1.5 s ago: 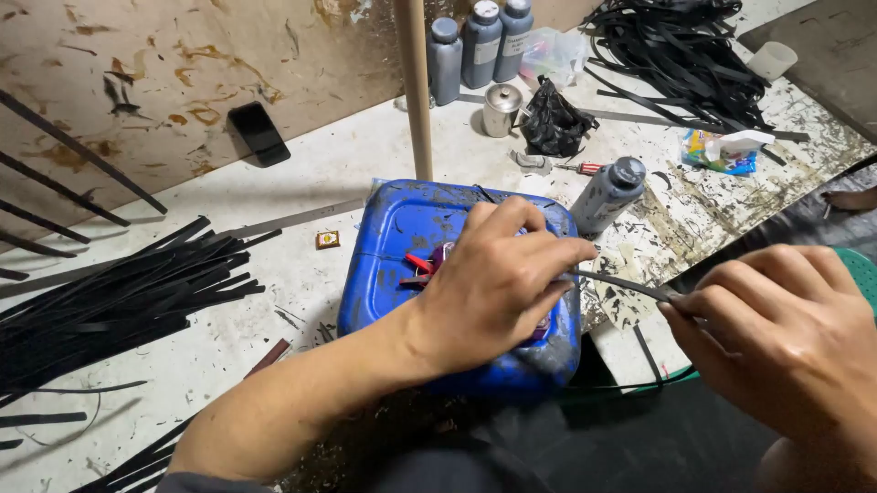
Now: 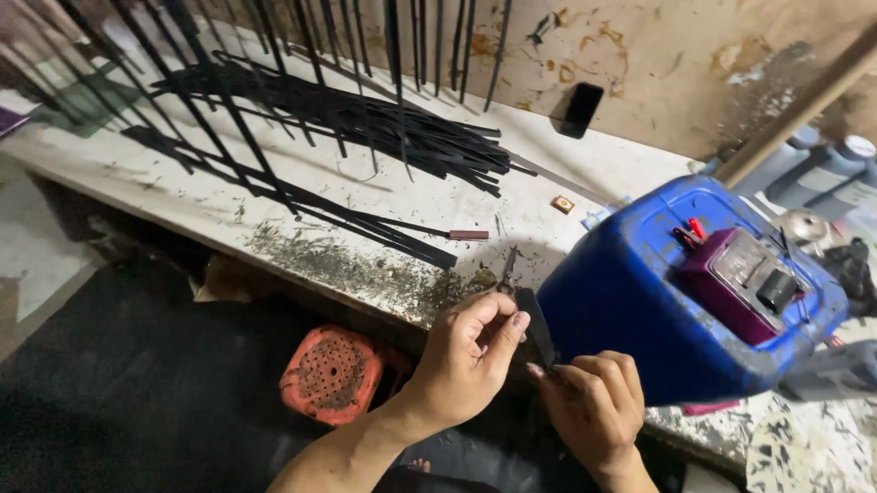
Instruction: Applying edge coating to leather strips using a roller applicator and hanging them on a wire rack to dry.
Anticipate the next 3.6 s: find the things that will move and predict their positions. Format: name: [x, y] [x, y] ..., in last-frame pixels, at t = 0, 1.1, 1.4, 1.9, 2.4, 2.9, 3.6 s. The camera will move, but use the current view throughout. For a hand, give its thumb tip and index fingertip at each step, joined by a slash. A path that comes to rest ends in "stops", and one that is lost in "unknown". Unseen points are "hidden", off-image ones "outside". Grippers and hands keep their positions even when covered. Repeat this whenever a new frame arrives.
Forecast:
black leather strip: [536, 326] [586, 394] [601, 413] [644, 429] [677, 419] [666, 400] [651, 391]
thin applicator stick: [784, 242] [784, 242] [784, 242] [778, 243] [746, 310] [692, 422] [664, 413]
left hand: [523, 316]/[518, 334] [579, 413]/[572, 402] [599, 432]/[590, 414] [639, 434]/[628, 421] [673, 432]/[664, 433] [657, 417]/[649, 414] [643, 407]/[635, 404]
right hand: [534, 366]/[560, 372] [633, 411]/[652, 411] [828, 336]/[841, 340] [777, 266]/[787, 271] [823, 329]/[837, 330] [706, 449]/[722, 453] [684, 441]/[701, 442]

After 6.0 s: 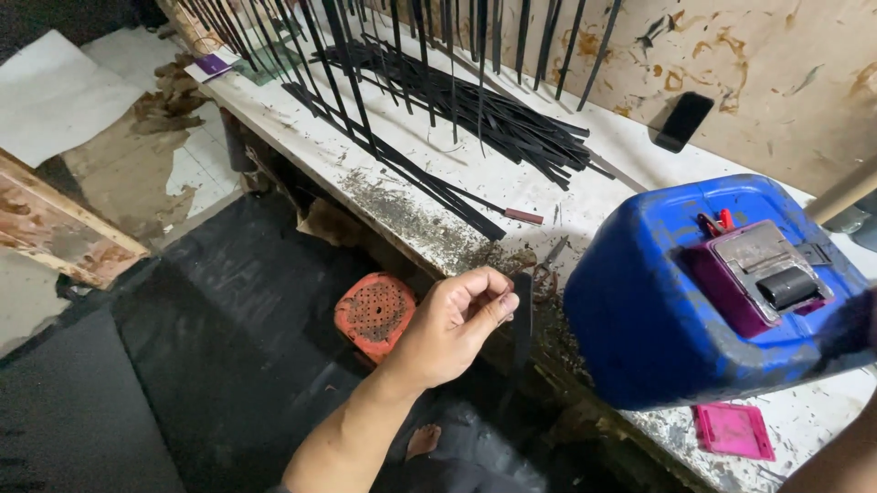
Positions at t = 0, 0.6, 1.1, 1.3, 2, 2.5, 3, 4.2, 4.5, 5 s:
black leather strip: [522, 326] [507, 323] [487, 324] [472, 322] [313, 384] [255, 444] [259, 476] outside outside [359, 488]
left hand: [515, 296]/[519, 310] [495, 286]/[502, 290] [464, 281]/[463, 289] [444, 293]/[440, 305] [240, 411]/[251, 416] [266, 456]/[284, 462] [297, 472]/[316, 472] [381, 490]/[405, 491] outside outside

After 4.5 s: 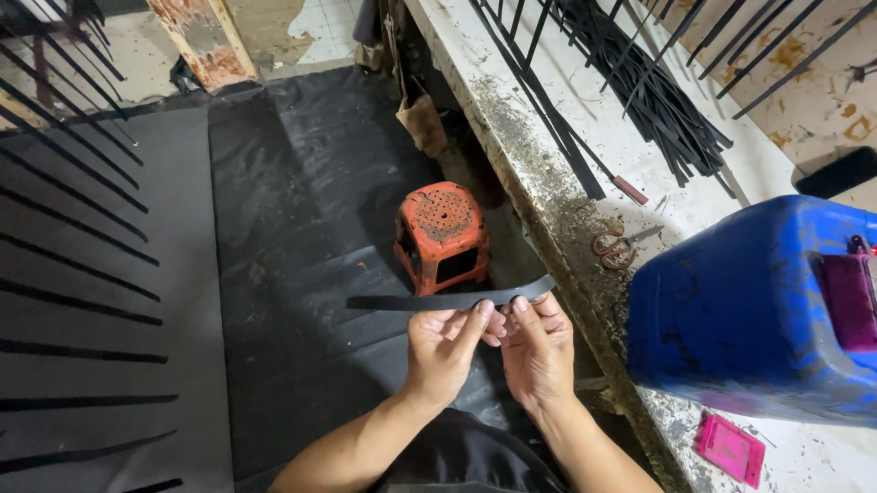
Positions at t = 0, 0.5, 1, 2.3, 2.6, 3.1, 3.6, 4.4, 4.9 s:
black leather strip: [449, 301] [466, 297] [473, 299] [468, 303] [472, 300] [491, 295] [493, 295] [518, 291] [544, 289]
right hand: [521, 301]/[517, 299] [543, 293]/[545, 302] [539, 301]/[537, 305] [534, 302]/[533, 311] [543, 300]/[539, 310] [558, 292]/[552, 296] [543, 297]/[541, 298] [574, 290]/[576, 293] [588, 291]/[590, 296]

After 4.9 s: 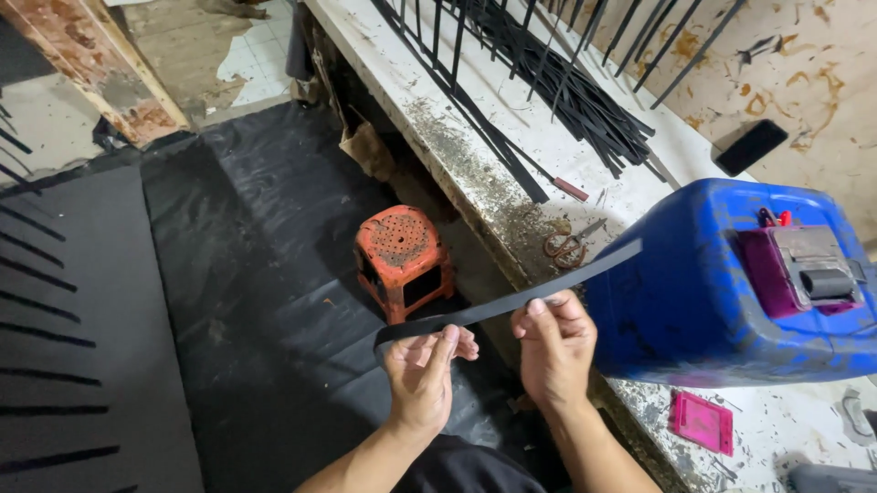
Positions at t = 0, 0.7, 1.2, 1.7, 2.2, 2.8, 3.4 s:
black leather strip: [493, 307] [522, 316] [540, 355] outside outside outside hidden
left hand: [453, 329]/[466, 344] [462, 343]/[480, 350] [482, 406]/[493, 426] outside outside unknown
right hand: [535, 303]/[537, 307] [615, 296]/[625, 300] [574, 350]/[586, 358] outside outside outside unknown

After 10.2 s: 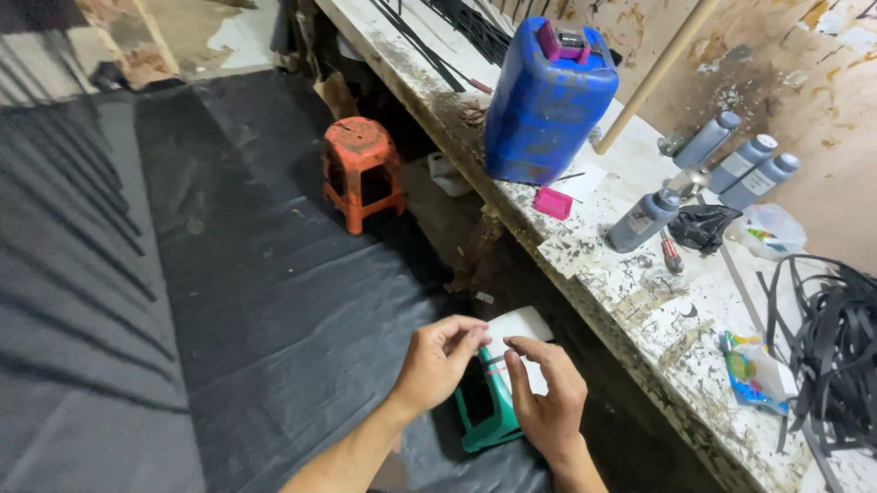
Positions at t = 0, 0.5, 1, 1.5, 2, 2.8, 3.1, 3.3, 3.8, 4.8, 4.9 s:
black leather strip: hidden hidden hidden hidden [417, 29] [416, 16] outside outside outside outside outside
left hand: [483, 332]/[491, 329] [462, 185]/[461, 192] [422, 132]/[430, 133] [415, 89]/[424, 88] [426, 60]/[433, 60] [427, 33]/[434, 35] [457, 3]/[463, 1] outside outside outside outside
right hand: [510, 353]/[510, 342] [474, 188]/[474, 186] [444, 107]/[444, 109] [442, 69]/[443, 73] [458, 71]/[462, 71] [440, 77]/[448, 81] [456, 14]/[459, 11] [478, 6]/[483, 3] [494, 7]/[499, 9] outside [515, 1]/outside

